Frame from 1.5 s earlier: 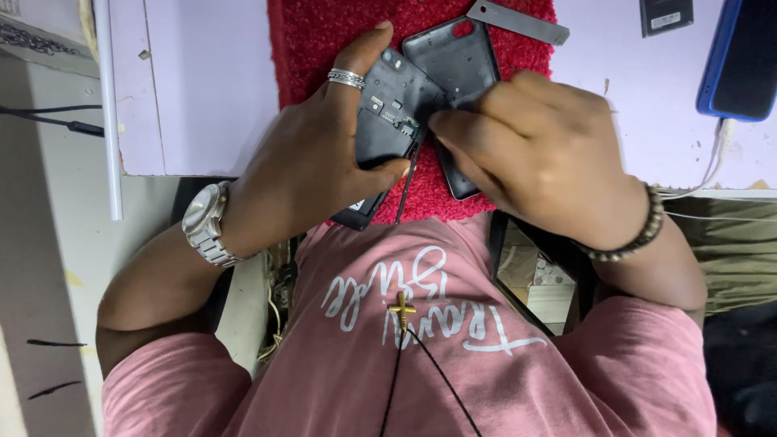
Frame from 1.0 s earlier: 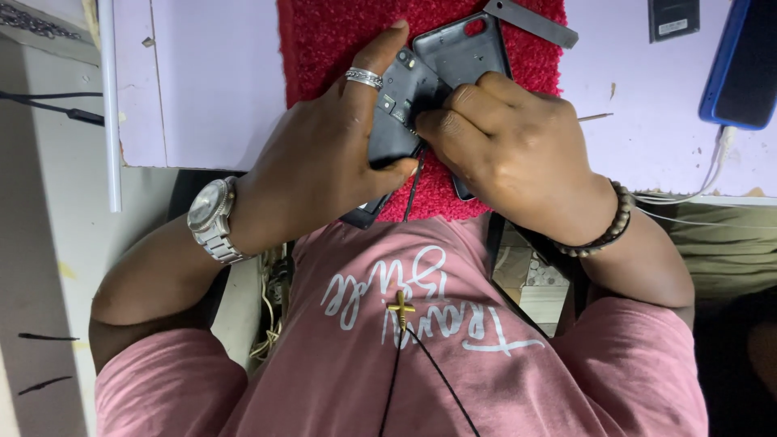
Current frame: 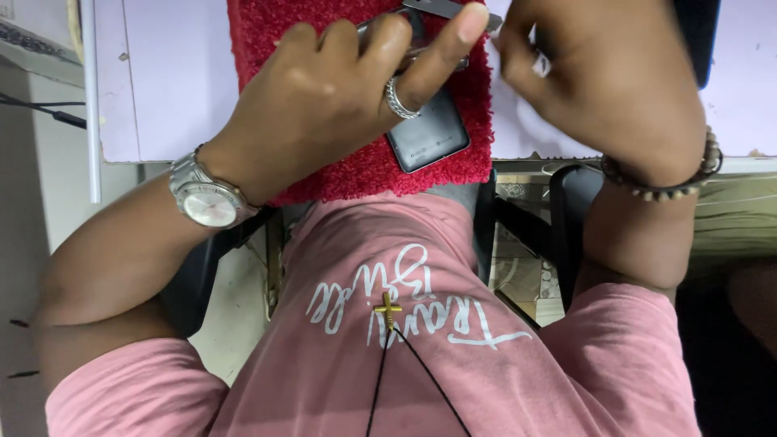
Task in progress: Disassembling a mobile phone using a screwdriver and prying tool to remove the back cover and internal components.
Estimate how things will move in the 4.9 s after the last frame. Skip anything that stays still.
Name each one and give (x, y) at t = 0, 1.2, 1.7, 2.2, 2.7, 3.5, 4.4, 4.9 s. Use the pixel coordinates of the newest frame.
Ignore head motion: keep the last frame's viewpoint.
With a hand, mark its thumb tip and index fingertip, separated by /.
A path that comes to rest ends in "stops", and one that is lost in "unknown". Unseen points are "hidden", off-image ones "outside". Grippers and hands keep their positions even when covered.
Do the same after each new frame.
black Tecno phone body: (391, 34) (359, 49) (363, 44) (357, 45) (356, 58) (378, 87) (391, 112) (388, 117)
green and black screwdriver: hidden (447, 89) (449, 89) (432, 101) (490, 65) (453, 99) (446, 175) (445, 182)
left hand: (394, 41)/(479, 18) (395, 91)/outside (383, 88)/outside (388, 88)/outside (380, 94)/outside (407, 121)/outside (416, 170)/(351, 13) (387, 159)/(344, 22)
right hand: (501, 56)/(509, 48) (391, 77)/(417, 98) (391, 72)/(412, 104) (377, 82)/(406, 109) (416, 76)/(430, 42) (397, 89)/(381, 14) (406, 171)/(431, 118) (399, 158)/(432, 128)

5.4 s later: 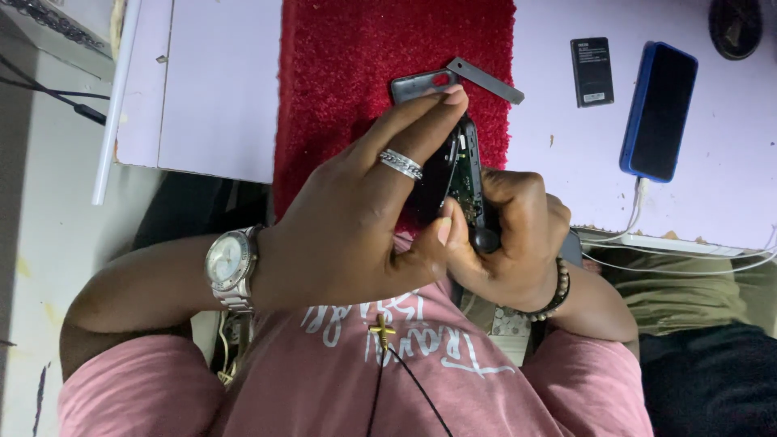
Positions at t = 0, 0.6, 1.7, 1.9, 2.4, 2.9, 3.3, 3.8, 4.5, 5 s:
black Tecno phone body: (449, 180) (446, 169) (425, 160) (427, 158) (408, 160) (387, 140) (370, 141) stops
green and black screwdriver: (486, 240) (555, 182) (535, 138) (525, 135) (506, 135) (530, 211) (468, 156) (449, 156) (468, 156) (463, 163)
left hand: (452, 219)/(458, 102) (460, 205)/(452, 71) (427, 174)/(458, 99) (432, 166)/(455, 98) (414, 164)/(445, 122) (405, 115)/(401, 72) (338, 42)/(392, 85) (337, 39)/(387, 79) (341, 48)/(395, 84) (336, 49)/(394, 86)
right hand: (449, 209)/(484, 194) (509, 178)/(493, 148) (480, 128)/(510, 93) (474, 124)/(498, 87) (465, 134)/(472, 91) (584, 238)/(556, 185) (526, 177)/(541, 180) (489, 176)/(505, 175) (483, 167)/(531, 194) (483, 173)/(494, 181)

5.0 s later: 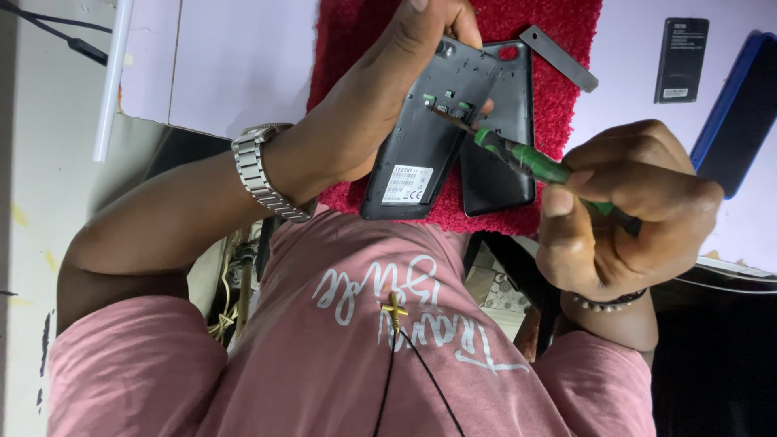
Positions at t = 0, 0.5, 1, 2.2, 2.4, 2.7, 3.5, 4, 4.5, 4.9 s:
black Tecno phone body: (430, 129) (423, 124) (418, 128) (427, 157) (429, 158) (435, 162) (431, 164) (421, 179) (419, 180) (416, 184)
green and black screwdriver: (534, 163) (470, 186) (510, 155) (526, 151) (531, 154) (545, 156) (534, 160) (527, 162) (530, 169) (527, 160)
left hand: outside/(470, 54) outside/(457, 50) outside/(468, 61) (430, 48)/(492, 103) (437, 56)/(498, 103) (436, 35)/(515, 128) (491, 92)/(489, 111) (496, 108)/(492, 128) (496, 111)/(491, 123) (492, 95)/(487, 127)
right hand: (560, 182)/(567, 190) (491, 246)/(504, 253) (550, 190)/(579, 207) (436, 164)/(518, 98) (441, 165)/(522, 110) (451, 172)/(532, 120) (425, 181)/(516, 120) (430, 178)/(510, 149) (430, 180)/(501, 152) (429, 183)/(501, 129)

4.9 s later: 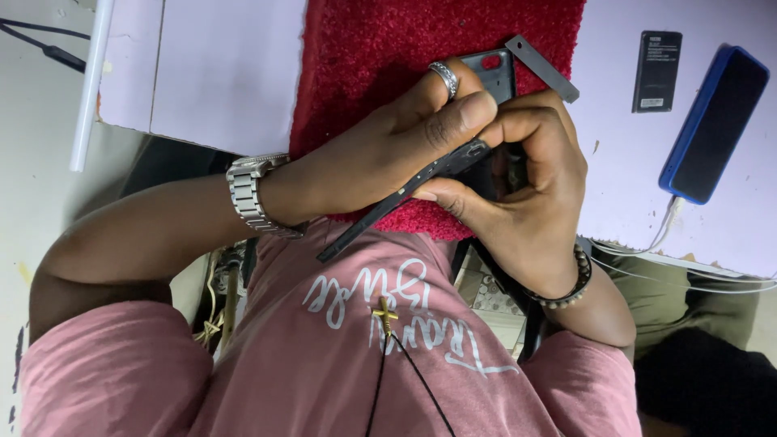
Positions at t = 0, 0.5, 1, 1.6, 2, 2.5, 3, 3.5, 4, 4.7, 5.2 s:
black Tecno phone body: (407, 192) (405, 194) (413, 194) (489, 14) (461, 29) (485, 35) (413, 38) (421, 77) (406, 61) (388, 54) (390, 56)
green and black screwdriver: (515, 168) (511, 174) (538, 171) (563, 180) (520, 196) (521, 196) (569, 153) hidden hidden (620, 107) (620, 107)
flat metal prying blade: (543, 68) (543, 68) (543, 68) (543, 68) (543, 68) (543, 68) (543, 68) (543, 68) (537, 104) (527, 163) (494, 157)
left hand: (481, 106)/(476, 136) (487, 118)/(466, 149) (485, 108)/(457, 144) (486, 152)/(463, 45) (460, 142)/outside (456, 155)/outside (401, 142)/outside (386, 173)/(407, 50) (379, 159)/(392, 37) (364, 150)/(373, 26) (361, 152)/(373, 28)
right hand: (420, 190)/(489, 137) (425, 185)/(484, 158) (457, 176)/(506, 156) (605, 83)/(589, 102) (528, 113)/(508, 142) (528, 122)/(498, 141) (512, 166)/(568, 86) (547, 66)/(572, 44) (626, 52)/(635, 68) (530, 183)/(544, 116) (510, 176)/(492, 130)

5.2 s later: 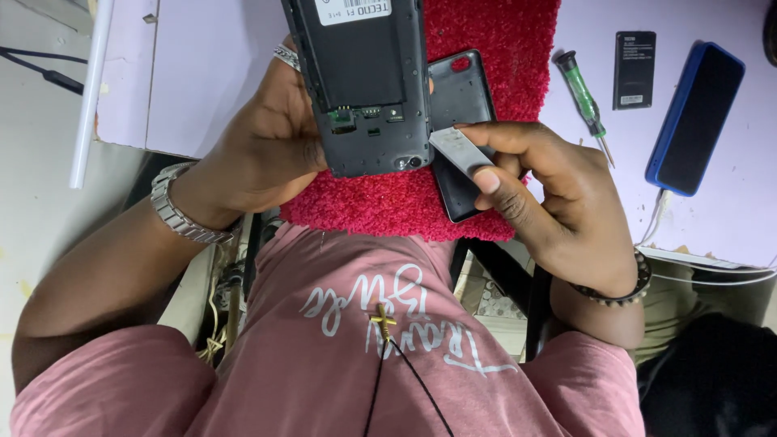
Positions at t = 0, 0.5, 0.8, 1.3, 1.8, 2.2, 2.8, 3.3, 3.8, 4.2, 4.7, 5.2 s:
black Tecno phone body: (362, 67) (359, 66) (352, 66) (351, 65) (353, 67) (350, 60) (347, 60) (346, 61) (340, 63) stops
flat metal prying blade: (467, 158) (451, 154) (436, 148) (450, 151) (431, 149) (456, 148) (452, 149) (446, 157) (450, 157) (460, 180) (454, 176) (446, 175)
left hand: (338, 159)/(345, 41) (338, 155)/(345, 40) (350, 151)/(335, 40) (346, 146)/(332, 36) (348, 148)/(333, 39) (339, 146)/(326, 26) (333, 149)/(330, 28) (337, 150)/(322, 25) (340, 147)/(312, 28) stops
right hand: (483, 175)/(464, 133) (465, 175)/(468, 152) (450, 169)/(456, 145) (461, 174)/(457, 138) (447, 160)/(451, 143) (462, 157)/(455, 124) (462, 169)/(459, 131) (456, 179)/(462, 168) (457, 175)/(457, 148) (458, 169)/(453, 154) (456, 172)/(453, 145) (453, 172)/(454, 147)

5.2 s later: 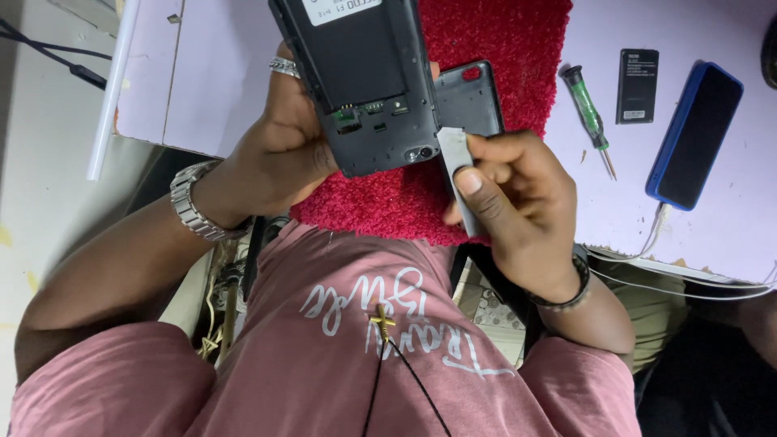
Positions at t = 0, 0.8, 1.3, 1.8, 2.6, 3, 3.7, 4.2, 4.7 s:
black Tecno phone body: (357, 67) (364, 66) (359, 68) (351, 67) (357, 70) (355, 65) (376, 57) (431, 88) (446, 90)
flat metal prying blade: (461, 180) (455, 175) (465, 193) (451, 184) (446, 197) (473, 190) hidden hidden hidden
left hand: (347, 152)/(334, 31) (346, 156)/(339, 33) (349, 155)/(340, 34) (347, 155)/(327, 36) (351, 160)/(320, 27) (354, 157)/(338, 32) (369, 139)/(349, 24) (410, 194)/(400, 53) (449, 223)/(437, 120)
right hand: (467, 177)/(468, 153) (469, 188)/(473, 187) (471, 188)/(465, 167) (458, 193)/(461, 167) (452, 187)/(437, 186) (478, 188)/(486, 180) (524, 91)/(534, 68) (432, 225)/(457, 137) (521, 176)/(519, 103)

